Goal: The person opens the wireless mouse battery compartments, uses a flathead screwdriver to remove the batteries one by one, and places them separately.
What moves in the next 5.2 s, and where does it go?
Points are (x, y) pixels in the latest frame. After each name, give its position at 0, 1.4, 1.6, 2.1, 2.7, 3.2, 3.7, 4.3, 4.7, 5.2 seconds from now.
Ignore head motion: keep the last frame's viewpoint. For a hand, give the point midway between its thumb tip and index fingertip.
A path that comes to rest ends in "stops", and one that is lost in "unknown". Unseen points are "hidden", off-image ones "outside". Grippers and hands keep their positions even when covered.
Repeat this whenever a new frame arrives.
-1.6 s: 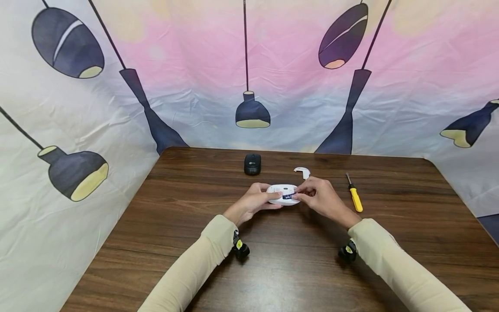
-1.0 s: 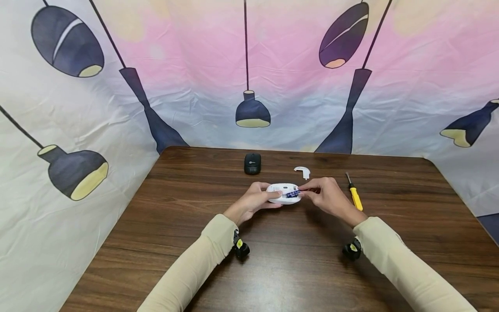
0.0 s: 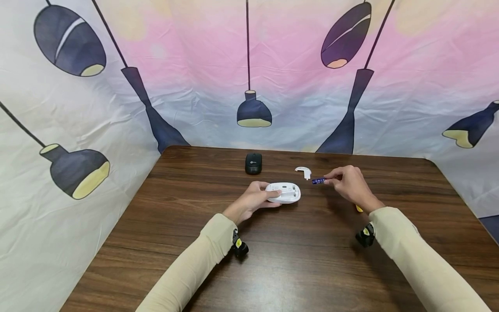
white wireless mouse: (283, 192) (284, 193) (285, 193) (289, 190) (289, 187) stops
left hand: (273, 190) (274, 190) (274, 189) (279, 185) (280, 183) (281, 183) (279, 180) (262, 185) (246, 181) (241, 169)
right hand: (319, 179) (327, 179) (326, 180) (327, 179) (330, 179) (335, 178) (332, 178) (292, 181) (254, 189) (252, 172)

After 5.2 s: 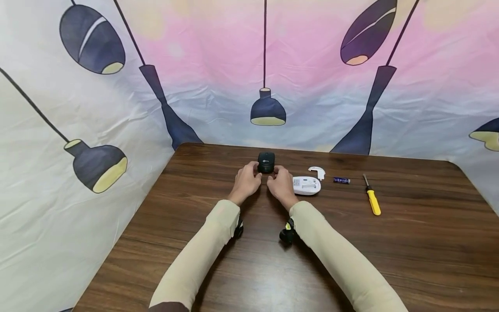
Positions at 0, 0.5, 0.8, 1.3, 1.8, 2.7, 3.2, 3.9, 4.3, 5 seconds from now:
black wireless mouse: (266, 162) (266, 163) (265, 167) (263, 173) (263, 182) (275, 203) (286, 212) (300, 217) stops
left hand: (254, 168) (255, 166) (254, 170) (253, 176) (253, 186) (262, 208) (273, 216) (287, 221) (291, 223) (292, 223)
right hand: (265, 171) (263, 168) (261, 171) (259, 180) (259, 187) (273, 208) (285, 215) (299, 219) stops

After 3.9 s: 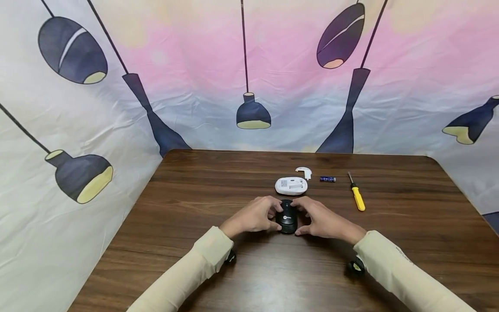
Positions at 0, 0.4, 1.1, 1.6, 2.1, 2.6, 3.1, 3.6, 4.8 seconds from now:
black wireless mouse: (287, 217) (290, 218) (290, 218) (292, 215) (291, 208) stops
left hand: (275, 221) (279, 223) (279, 223) (283, 217) (282, 209) (285, 202) (284, 198) (284, 197) (287, 204)
right hand: (287, 219) (290, 220) (289, 217) (288, 216) (288, 210) (290, 199) stops

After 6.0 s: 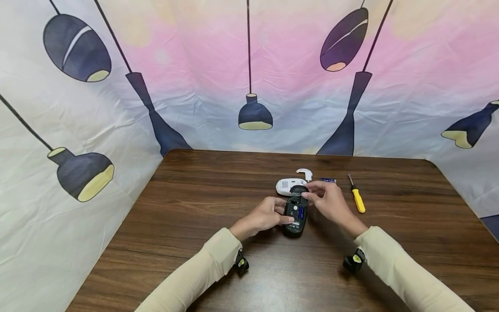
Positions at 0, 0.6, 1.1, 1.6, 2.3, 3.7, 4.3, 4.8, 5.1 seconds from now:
black wireless mouse: (295, 217) (293, 217) (293, 214) (292, 214) (290, 214) (291, 206) stops
black battery cover: (300, 191) (314, 188) (319, 200) stops
yellow-handled screwdriver: (356, 195) (356, 195) (356, 195) (356, 195) (356, 195) (355, 196) (357, 191) (355, 182) (349, 175)
left hand: (288, 214) (286, 214) (286, 210) (286, 211) (284, 209) (286, 207) (285, 206) (283, 203) (281, 201)
right hand: (298, 191) (312, 189) (315, 199) (314, 196) (314, 193) (352, 208) (357, 206) (363, 189) (358, 180)

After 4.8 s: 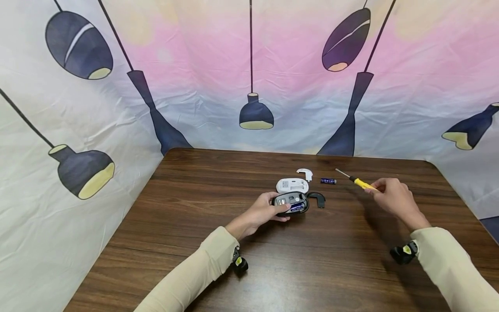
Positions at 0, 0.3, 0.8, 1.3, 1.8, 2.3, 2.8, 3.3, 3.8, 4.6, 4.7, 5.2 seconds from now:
yellow-handled screwdriver: (357, 181) (352, 175) (338, 178) (329, 189) (325, 192) (326, 194) (329, 197) (330, 201) (328, 205) stops
right hand: (363, 190) (358, 180) (345, 178) (334, 186) (328, 189) (329, 191) (334, 197) (336, 201) (334, 206) (331, 210) stops

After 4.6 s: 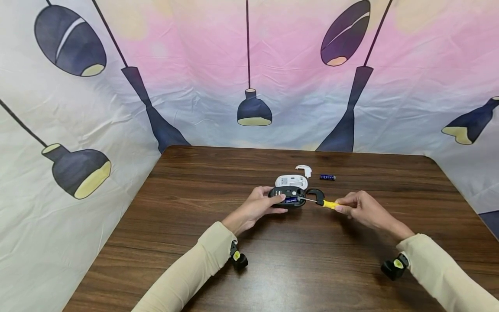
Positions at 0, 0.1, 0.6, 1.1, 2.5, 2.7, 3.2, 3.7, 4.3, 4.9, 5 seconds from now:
yellow-handled screwdriver: (326, 204) (326, 204) (326, 204) (329, 199) (353, 190) (352, 189) stops
right hand: (330, 207) (330, 207) (330, 208) (336, 202) (351, 202) (350, 202) (349, 203) (352, 203) (331, 200) (302, 198) (298, 198)

